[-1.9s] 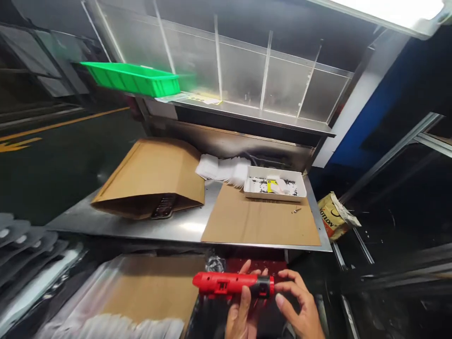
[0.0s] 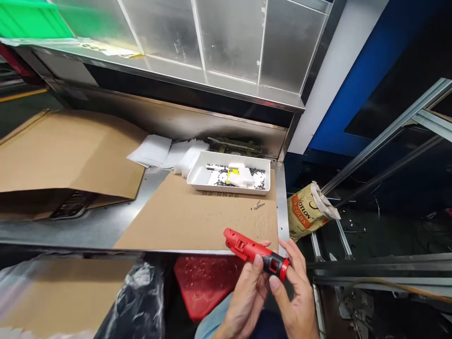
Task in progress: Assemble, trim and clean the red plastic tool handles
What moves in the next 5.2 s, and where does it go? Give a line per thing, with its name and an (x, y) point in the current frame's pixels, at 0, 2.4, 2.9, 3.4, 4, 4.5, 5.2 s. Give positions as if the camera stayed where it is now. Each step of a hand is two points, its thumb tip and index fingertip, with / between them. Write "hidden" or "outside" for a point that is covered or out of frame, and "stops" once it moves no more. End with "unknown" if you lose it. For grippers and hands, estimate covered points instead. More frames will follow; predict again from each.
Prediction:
red and black tool handle: (256, 254) (260, 248) (262, 247) (261, 246) (263, 250) stops
metal nail clipper: (258, 205) hidden (293, 261) (276, 277) (295, 262) (280, 278) (282, 277)
left hand: (259, 254)/(266, 243) (255, 240)/(254, 240) (258, 239)/(257, 239) (261, 238)/(254, 236) (261, 241)/(259, 238) (262, 243)/(256, 246) (264, 242)/(259, 239)

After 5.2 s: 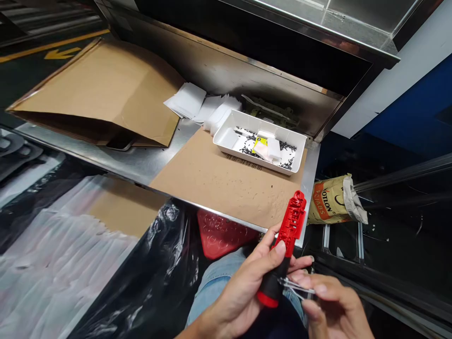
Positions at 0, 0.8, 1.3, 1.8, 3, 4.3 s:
red and black tool handle: (284, 249) (280, 247) (277, 244) (275, 241) (273, 234) (252, 212)
metal nail clipper: (297, 288) (292, 293) (319, 290) (288, 282) (287, 273) (248, 178)
white cleaning sponge: (274, 149) (274, 149) (274, 149) (274, 149) (274, 149) (290, 141)
left hand: (285, 243)/(277, 228) (280, 241)/(274, 226) (277, 235)/(280, 228) (274, 231)/(279, 224) (271, 225)/(278, 222) (251, 206)/(258, 212)
right hand: (314, 302)/(319, 295) (289, 314)/(301, 297) (319, 304)/(326, 292) (293, 295)/(301, 285) (285, 278)/(294, 271) (290, 153)/(292, 140)

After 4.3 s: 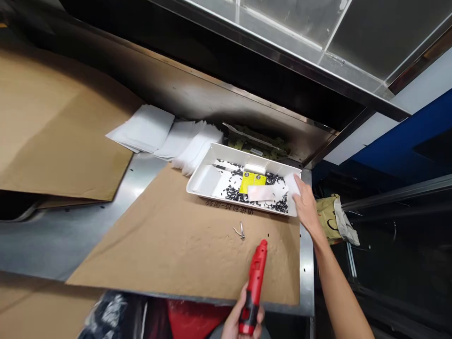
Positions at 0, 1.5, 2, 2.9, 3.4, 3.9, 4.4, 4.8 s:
red and black tool handle: (254, 287) (272, 266) (269, 264) (270, 268) (267, 264) (273, 266) (271, 269) (274, 270)
white cleaning sponge: (292, 185) (289, 258) (288, 256) (305, 241) (304, 239) (305, 238) (299, 247) (303, 251)
left hand: (253, 284)/(258, 279) (261, 270)/(272, 277) (262, 270)/(264, 279) (267, 271)/(268, 280) (261, 274)/(263, 280) (270, 258)/(269, 266) (271, 262)/(265, 266) (268, 270)/(269, 268)
right hand: (293, 199)/(292, 181) (289, 265)/(281, 254) (284, 264)/(273, 253) (282, 265)/(273, 252) (282, 262)/(271, 250) (288, 256)/(279, 243) (288, 258)/(280, 245) (289, 275)/(279, 260)

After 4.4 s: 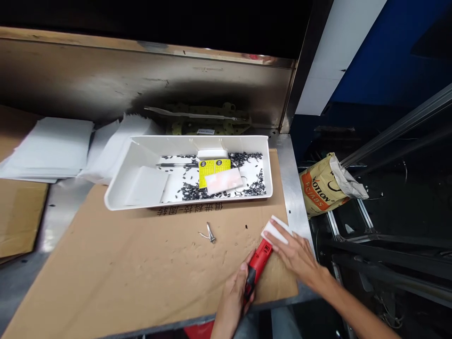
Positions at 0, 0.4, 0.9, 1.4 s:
red and black tool handle: (258, 261) (262, 261) (263, 267) (256, 274)
white cleaning sponge: (276, 232) (280, 237) (275, 244) (265, 257)
left hand: (250, 257)/(256, 257) (250, 267)/(259, 258) (257, 278)/(265, 271) (246, 268)/(257, 276)
right hand: (278, 241)/(265, 230) (280, 262)/(264, 248) (278, 260)/(266, 242) (272, 264)/(256, 248)

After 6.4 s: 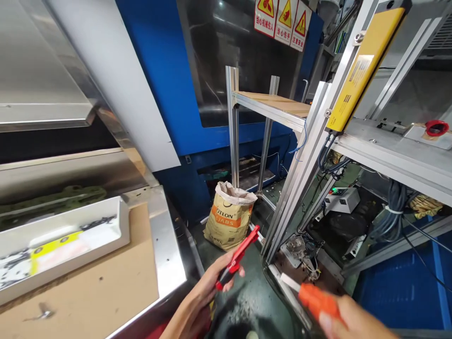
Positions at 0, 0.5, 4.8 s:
red and black tool handle: (237, 257) (228, 262) outside
left hand: (234, 253)/(241, 250) (228, 261)/(231, 274) outside

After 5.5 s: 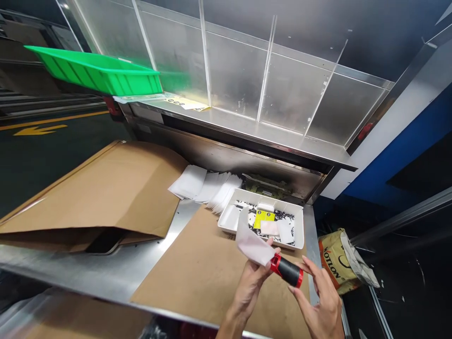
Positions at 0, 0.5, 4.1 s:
red and black tool handle: (274, 263) (285, 282) hidden
white foam sleeve: (254, 247) (260, 266) hidden
left hand: (271, 260)/(271, 242) (265, 266)/(276, 261) unknown
right hand: (293, 284)/(302, 260) (305, 297)/(311, 271) outside/(191, 312)

